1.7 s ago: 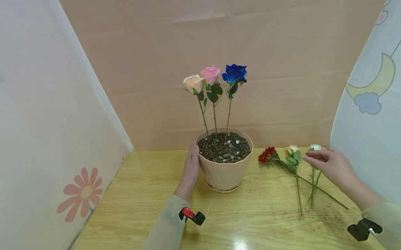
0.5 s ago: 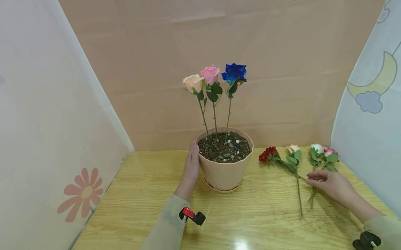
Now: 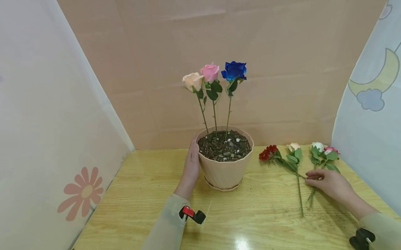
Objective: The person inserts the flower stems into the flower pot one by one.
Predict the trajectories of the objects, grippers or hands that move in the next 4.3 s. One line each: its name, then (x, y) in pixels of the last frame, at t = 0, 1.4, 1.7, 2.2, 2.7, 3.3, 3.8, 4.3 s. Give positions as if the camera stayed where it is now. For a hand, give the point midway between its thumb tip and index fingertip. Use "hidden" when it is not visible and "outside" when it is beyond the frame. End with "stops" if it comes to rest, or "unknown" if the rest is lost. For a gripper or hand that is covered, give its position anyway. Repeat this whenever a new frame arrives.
peach rose: (297, 167) (295, 167) (294, 167) (293, 163) (294, 159) (296, 147) (297, 131) (295, 109)
right hand: (312, 179) (303, 173) (298, 175) (303, 171) (305, 167) (302, 159) (300, 141) (295, 121)

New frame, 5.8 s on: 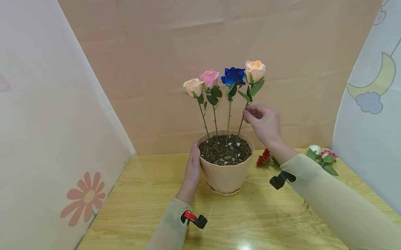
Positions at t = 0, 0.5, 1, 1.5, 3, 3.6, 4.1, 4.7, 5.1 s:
peach rose: (248, 99) (246, 102) (243, 101) (247, 96) (242, 105) stops
right hand: (248, 111) (244, 114) (242, 117) (242, 121) (240, 129) (245, 127) (271, 131) (294, 151) (305, 170)

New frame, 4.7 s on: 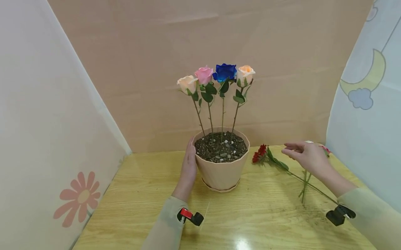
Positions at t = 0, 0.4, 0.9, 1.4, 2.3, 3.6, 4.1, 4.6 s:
red sunflower: (286, 169) (286, 169) (286, 169) (286, 169) (285, 158) (283, 125) (274, 115) (252, 100)
right hand: (289, 148) (299, 166) (302, 175) (302, 178) (302, 168) (284, 143) (275, 131) (251, 116)

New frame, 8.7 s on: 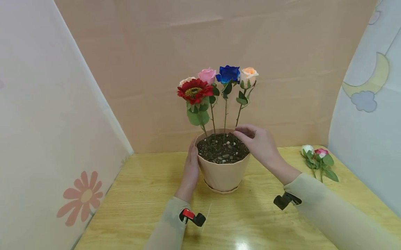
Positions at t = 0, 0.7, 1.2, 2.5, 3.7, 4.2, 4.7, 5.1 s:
right hand: (238, 132) (287, 141) (316, 155) (321, 177) (322, 183) (322, 185) (320, 186) (319, 183)

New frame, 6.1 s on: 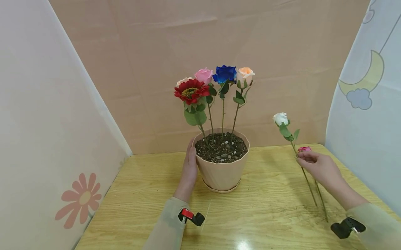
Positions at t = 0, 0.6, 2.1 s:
white rose: (293, 145) (284, 125) (224, 99)
right hand: (303, 159) (288, 140) (225, 112)

